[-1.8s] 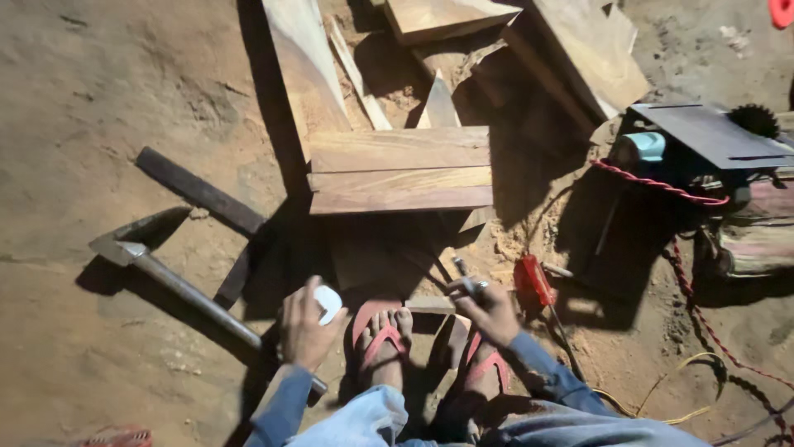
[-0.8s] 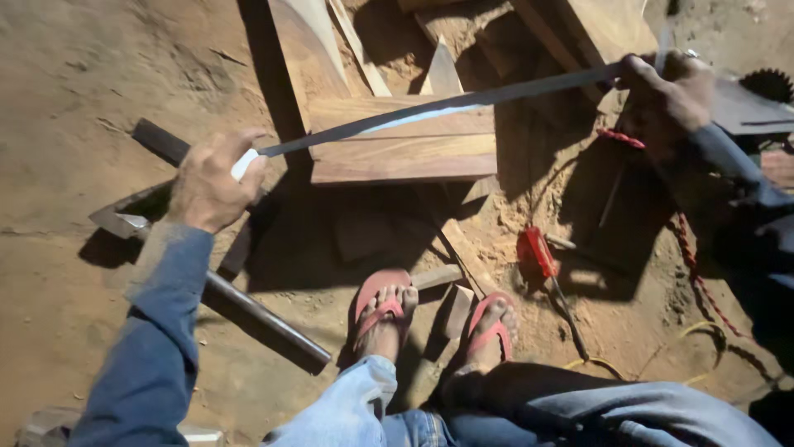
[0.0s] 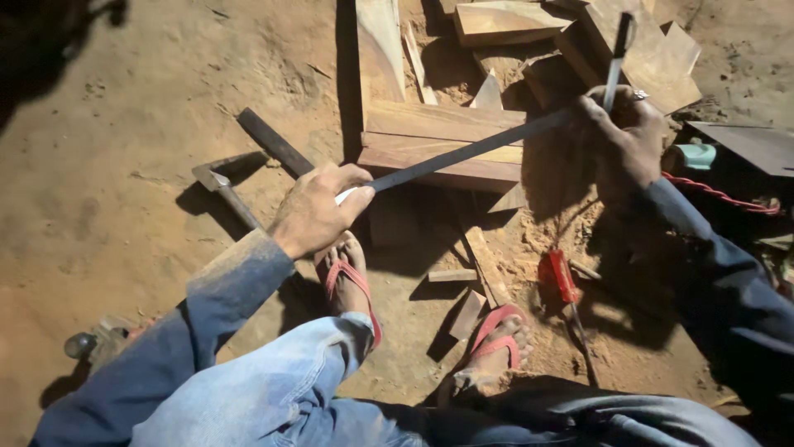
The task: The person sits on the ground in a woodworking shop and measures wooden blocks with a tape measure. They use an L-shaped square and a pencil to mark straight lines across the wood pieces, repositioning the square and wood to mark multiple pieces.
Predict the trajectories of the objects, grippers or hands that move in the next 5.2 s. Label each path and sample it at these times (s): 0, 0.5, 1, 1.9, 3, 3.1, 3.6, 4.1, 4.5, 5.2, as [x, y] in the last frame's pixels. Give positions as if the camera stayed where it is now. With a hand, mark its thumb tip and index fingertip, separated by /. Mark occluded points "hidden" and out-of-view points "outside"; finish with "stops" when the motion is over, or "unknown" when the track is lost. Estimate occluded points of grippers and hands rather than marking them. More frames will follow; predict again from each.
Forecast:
white tape measure: [347, 196] [346, 210] [301, 134] [327, 109] [329, 113] [329, 115] [315, 109] stops
pen with black cap: [617, 65] [598, 81] [611, 80] [605, 123] [592, 128] [594, 129] [648, 124] [648, 120] [646, 126] [643, 127]
left hand: [366, 194]/[365, 184] [362, 208]/[360, 199] [321, 138]/[316, 131] [339, 110]/[337, 104] [344, 117]/[338, 112] [344, 118]/[338, 114] [327, 116]/[322, 109] [331, 119]/[327, 112] stops
right hand: [592, 105]/[592, 103] [571, 118]/[572, 116] [590, 93]/[588, 113] [587, 136]/[584, 141] [578, 143]/[575, 150] [580, 145]/[578, 150] [625, 142]/[617, 149] [622, 137]/[616, 143] [619, 144]/[616, 149] [618, 145]/[612, 152]

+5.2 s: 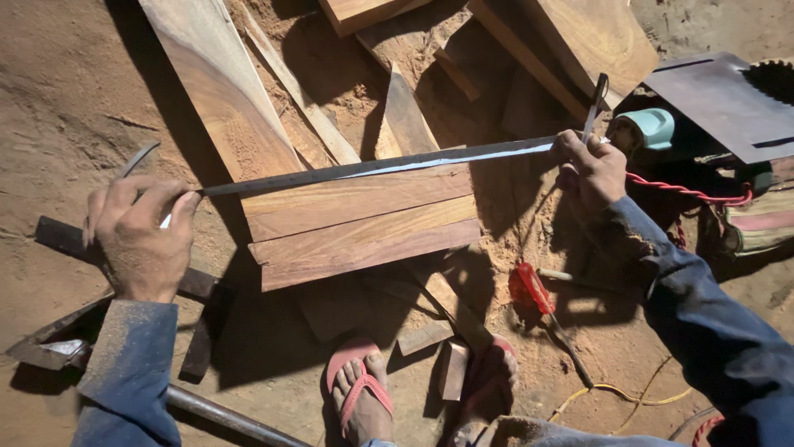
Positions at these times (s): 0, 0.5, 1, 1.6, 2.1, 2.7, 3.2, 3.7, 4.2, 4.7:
white tape measure: [169, 217] [172, 216] [174, 216] [188, 208] [199, 199] [205, 203] [204, 207] [206, 203] [198, 189] [202, 188]
pen with black cap: [594, 108] [596, 108] [597, 108] [598, 106] [599, 107] [595, 106] [595, 107] [652, 109] [489, 127] [372, 184]
left hand: [190, 202]/[178, 198] [193, 202]/[184, 195] [194, 200]/[185, 193] [220, 192]/[196, 192] [246, 189]/[211, 191] [244, 191]/[216, 194] [240, 196]/[212, 195] [248, 189]/[219, 193] [257, 182]/[223, 187] [259, 185]/[223, 189]
right hand: [569, 135]/[562, 141] [571, 133]/[563, 139] [572, 135]/[564, 141] [572, 134]/[565, 140] [574, 130]/[569, 137] [577, 133]/[573, 141] [577, 136]/[574, 141] [619, 131]/[616, 128] [449, 138]/[442, 122] [322, 186]/[313, 177]

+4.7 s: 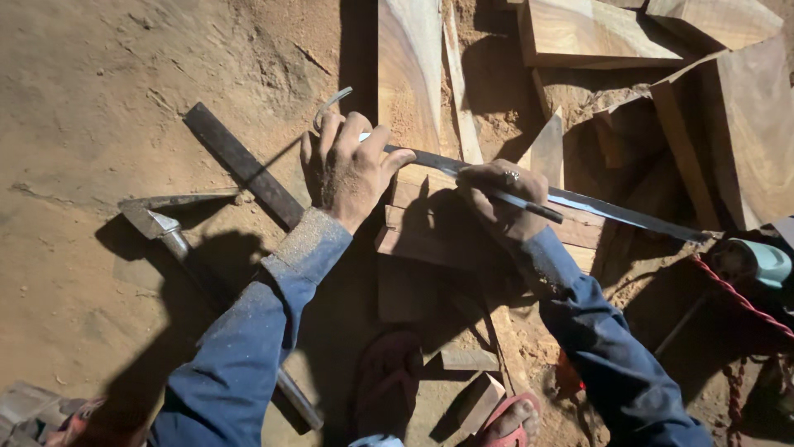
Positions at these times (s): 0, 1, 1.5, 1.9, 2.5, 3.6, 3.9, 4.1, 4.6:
white tape measure: [366, 139] [366, 139] [366, 138] [365, 138] [365, 138] hidden hidden hidden [345, 222]
pen with black cap: [515, 201] [510, 200] [510, 200] [511, 202] [655, 209] [751, 230] [685, 275] [661, 292] [607, 328]
right hand: [467, 183]/[462, 172] [468, 187]/[463, 172] [464, 186]/[463, 176] [463, 186]/[462, 176] [622, 164]/[625, 156] [698, 261]/[724, 252] [528, 332]/[528, 307] [522, 410]/[516, 384] [569, 312]/[564, 296]

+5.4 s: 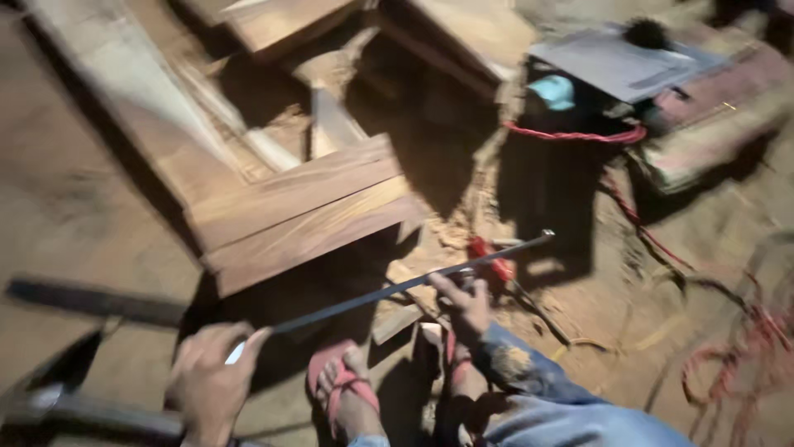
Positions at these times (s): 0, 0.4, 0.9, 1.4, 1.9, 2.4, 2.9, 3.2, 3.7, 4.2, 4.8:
white tape measure: [236, 353] [214, 339] [162, 328] [248, 283] [178, 316] [181, 311] [164, 315] [164, 317] [163, 316] [163, 317] [156, 321]
pen with black cap: [469, 281] [527, 233] [520, 213] [513, 193] [506, 172] [487, 192] [488, 193] [483, 195] [474, 202] [466, 206] [459, 204]
left hand: [263, 331]/[246, 332] [240, 317]/[223, 318] [173, 314]/[153, 318] [248, 268]/[237, 276] [196, 291]/[180, 299] [205, 292]/[192, 294] [195, 294]/[172, 299] [195, 296]/[175, 302] [191, 299]/[173, 301] [189, 300]/[173, 302] [184, 303]/[166, 305]
right hand: [435, 277]/[435, 281] [483, 238]/[481, 240] [443, 274]/[447, 281] [267, 346]/[281, 348] [467, 166]/[470, 180] [453, 186]/[452, 193] [451, 192]/[455, 198] [448, 193]/[454, 197] [440, 197]/[442, 198] [430, 202]/[436, 204] [423, 206]/[426, 208]

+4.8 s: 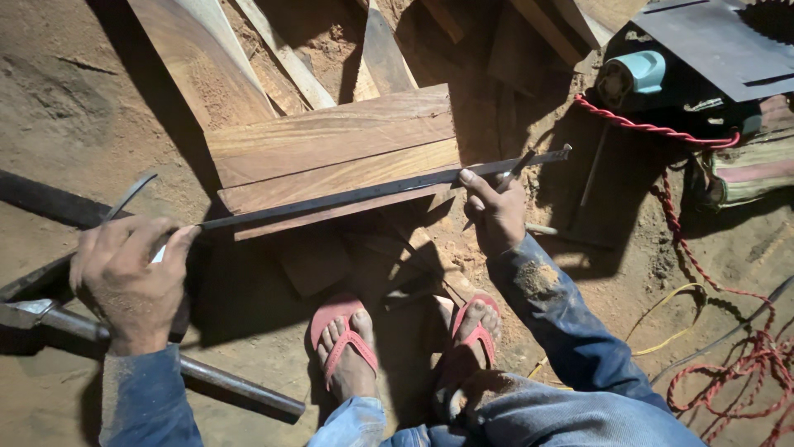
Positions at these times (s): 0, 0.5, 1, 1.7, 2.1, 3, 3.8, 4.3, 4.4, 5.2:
white tape measure: [160, 253] [163, 251] [160, 251] [165, 251] [178, 248] [226, 224] [207, 221] stops
pen with black cap: [506, 181] [506, 181] [504, 181] [509, 170] [509, 171] [512, 170] [472, 184] [375, 207] [377, 209] [367, 212]
left hand: [190, 235]/[171, 234] [195, 236]/[174, 233] [191, 236]/[173, 234] [195, 235]/[173, 232] [214, 226]/[188, 227] [246, 214]/[224, 220] stops
right hand: [466, 175]/[468, 178] [466, 175]/[470, 180] [462, 176]/[467, 184] [462, 175]/[469, 181] [466, 173]/[468, 180] [481, 170]/[483, 171] [449, 205]/[450, 194] [331, 213]/[326, 202] [328, 217]/[320, 208] [321, 223]/[314, 208]

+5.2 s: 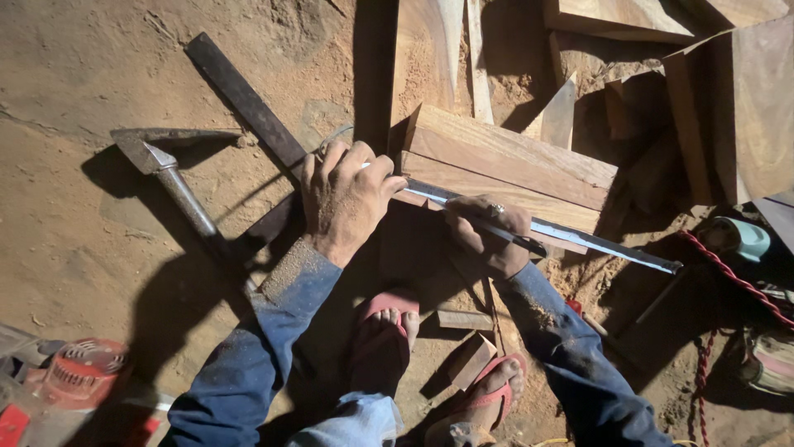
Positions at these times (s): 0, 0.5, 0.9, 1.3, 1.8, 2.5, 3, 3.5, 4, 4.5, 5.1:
white tape measure: [366, 169] [367, 167] [366, 168] [367, 168] [366, 167] [366, 167] [369, 180] [310, 252] [330, 309] stops
pen with black cap: [500, 232] [500, 231] [499, 233] [500, 233] [500, 233] [500, 236] [560, 253] [490, 288] [396, 268] hidden hidden
dark L-shaped try square: [259, 119] [259, 119] [259, 119] [259, 119] [259, 119] [259, 119] [259, 119] [259, 119] [259, 119] [268, 130] [296, 170]
left hand: [405, 182]/[385, 175] [405, 183]/[385, 175] [405, 182]/[384, 176] [405, 181]/[384, 176] [404, 181]/[385, 176] [405, 182]/[385, 176] [401, 174]/[383, 172] [346, 254]/[292, 201] [397, 269]/[398, 265] [299, 215]/[299, 184] [326, 252]/[309, 248]
right hand: [456, 220]/[452, 205] [456, 219]/[451, 204] [455, 221]/[451, 204] [454, 219]/[450, 203] [454, 221]/[452, 205] [455, 222]/[451, 208] [522, 225]/[513, 212] [454, 276]/[447, 266] [404, 299]/[396, 287] [443, 271]/[439, 249] [370, 295]/[386, 238]

